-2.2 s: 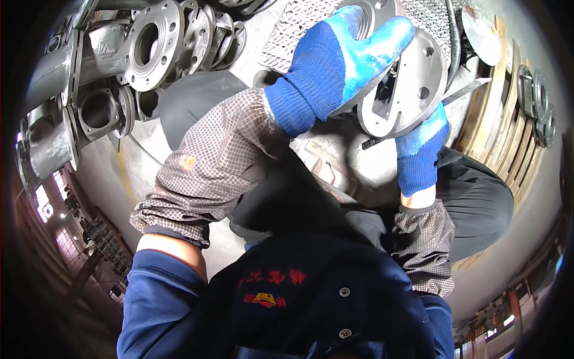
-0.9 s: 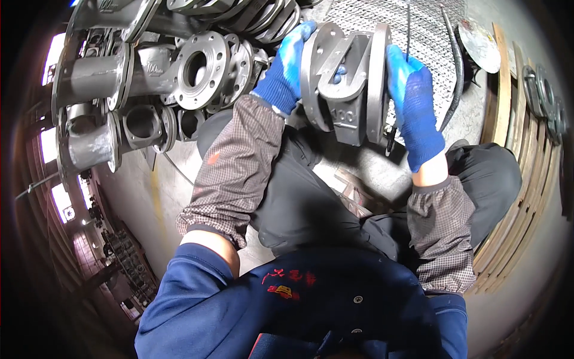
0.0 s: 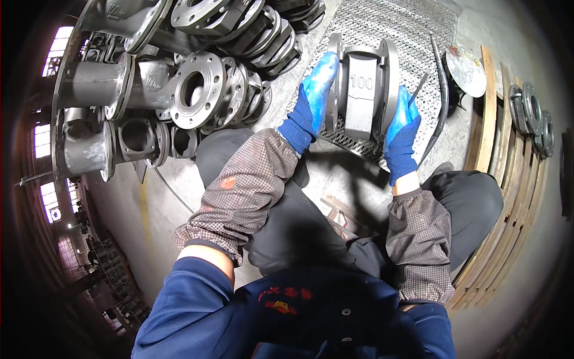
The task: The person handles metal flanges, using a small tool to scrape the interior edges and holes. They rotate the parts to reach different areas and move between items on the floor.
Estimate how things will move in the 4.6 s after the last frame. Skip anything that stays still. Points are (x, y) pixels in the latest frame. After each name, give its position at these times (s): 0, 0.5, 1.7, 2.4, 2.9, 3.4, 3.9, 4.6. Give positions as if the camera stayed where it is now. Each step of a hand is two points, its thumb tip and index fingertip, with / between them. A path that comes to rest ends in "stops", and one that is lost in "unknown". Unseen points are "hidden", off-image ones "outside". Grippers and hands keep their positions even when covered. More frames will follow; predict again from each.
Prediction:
grey double-flanged metal valve body: (361, 90) (365, 131) (368, 118) (369, 105) (382, 114) (389, 121) (390, 108) (365, 128)
long flat metal scraper with black handle: (405, 112) (409, 148) (415, 132) (413, 115) (418, 137) (426, 147) (423, 128) (410, 138)
left hand: (336, 66)/(336, 55) (343, 123)/(345, 89) (364, 112)/(337, 79) (361, 73)/(356, 55) (386, 90)/(358, 67) (396, 112)/(363, 72) (392, 80)/(396, 58) (340, 71)/(351, 73)
right hand: (401, 92)/(394, 82) (405, 124)/(388, 118) (396, 127)/(405, 104) (399, 105)/(400, 87) (404, 128)/(404, 117) (422, 139)/(412, 126) (429, 108)/(413, 97) (397, 128)/(398, 110)

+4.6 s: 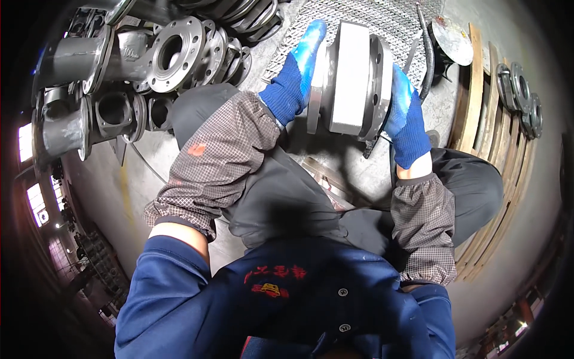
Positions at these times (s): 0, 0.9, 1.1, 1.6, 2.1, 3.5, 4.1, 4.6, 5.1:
grey double-flanged metal valve body: (350, 81) (356, 61) (354, 59) (355, 59) (354, 59) (354, 60) (353, 59) (355, 59) (358, 59)
long flat metal scraper with black handle: (396, 93) (438, 119) (441, 102) (431, 104) (442, 119) (460, 118) (463, 118) (463, 117) (426, 77)
left hand: (323, 21)/(334, 29) (346, 13)/(351, 20) (344, 14)/(348, 19) (342, 13)/(348, 21) (341, 14)/(346, 19) (343, 14)/(347, 21) (341, 13)/(349, 22) (343, 12)/(352, 20) (345, 12)/(357, 22)
right hand: (383, 82)/(383, 66) (428, 86)/(414, 82) (432, 91)/(420, 76) (421, 99)/(417, 73) (429, 101)/(416, 68) (440, 92)/(421, 66) (442, 89)/(420, 63) (442, 92)/(417, 65) (398, 44)/(410, 37)

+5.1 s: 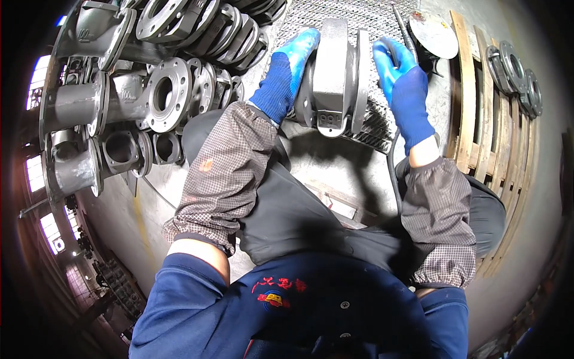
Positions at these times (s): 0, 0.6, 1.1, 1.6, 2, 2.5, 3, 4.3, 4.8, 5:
grey double-flanged metal valve body: (333, 79) (329, 78) (340, 98) (336, 85) (342, 81) (352, 84) (356, 87) (327, 95) (293, 92) (294, 90)
long flat metal scraper with black handle: (405, 83) (374, 114) (385, 122) (382, 109) (391, 116) (400, 122) (442, 107) (394, 107) (369, 85) (370, 95)
left hand: (311, 34)/(326, 41) (287, 46)/(303, 43) (305, 45)/(320, 49) (295, 29)/(315, 36) (296, 29)/(310, 39) (333, 41)/(319, 48) (385, 97)/(371, 62) (273, 66)/(294, 74) (238, 72)/(257, 72) (246, 68)/(255, 72)
right hand: (370, 55)/(384, 44) (368, 87)/(365, 81) (378, 87)/(369, 80) (370, 78)/(365, 60) (374, 81)/(368, 74) (398, 88)/(386, 84) (447, 68)/(432, 70) (378, 62)/(374, 75) (347, 55)/(341, 58) (354, 61)/(351, 70)

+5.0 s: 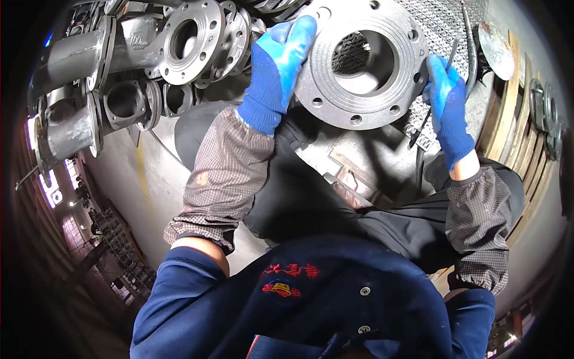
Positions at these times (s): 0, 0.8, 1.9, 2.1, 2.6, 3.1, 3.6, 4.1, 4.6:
grey double-flanged metal valve body: (361, 65) (408, 90) (436, 82) (436, 86) (402, 95) (399, 106) stops
long flat metal scraper with black handle: (436, 95) (430, 135) (463, 123) (462, 124) (451, 121) (437, 141) (437, 144) (487, 149) (484, 163)
left hand: (315, 26)/(318, 32) (421, 89)/(407, 75) (429, 32)/(430, 61) (429, 41)/(426, 75) (368, 66)/(382, 65) (382, 104)/(388, 68) (375, 96)/(385, 55) (389, 99)/(395, 85) (385, 97)/(391, 83)
right hand: (429, 55)/(421, 60) (428, 109)/(422, 94) (458, 92)/(453, 84) (465, 93)/(452, 87) (440, 99)/(433, 83) (425, 127)/(428, 110) (431, 130)/(432, 103) (475, 145)/(472, 127) (483, 168)/(471, 145)

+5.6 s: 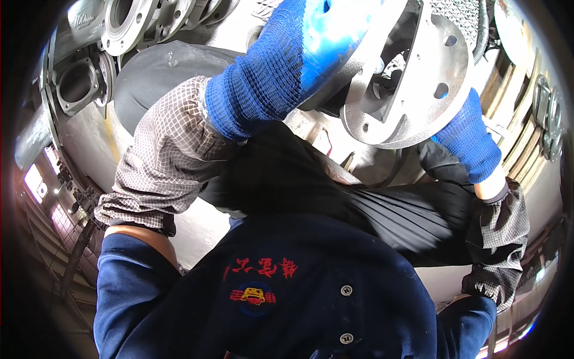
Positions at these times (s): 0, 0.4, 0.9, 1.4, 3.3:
grey double-flanged metal valve body: (395, 66) (391, 66) (393, 65) (394, 67) (370, 57)
long flat metal scraper with black handle: (453, 109) (453, 99) (454, 100) (455, 100) (433, 108)
left hand: (392, 20)/(394, 32) (382, 20)/(388, 31) (369, 61)/(380, 28) (372, 61)/(386, 22) outside
right hand: (421, 106)/(424, 95) (422, 107)/(424, 99) (420, 104)/(421, 88) (418, 98)/(421, 78) (437, 70)/(412, 77)

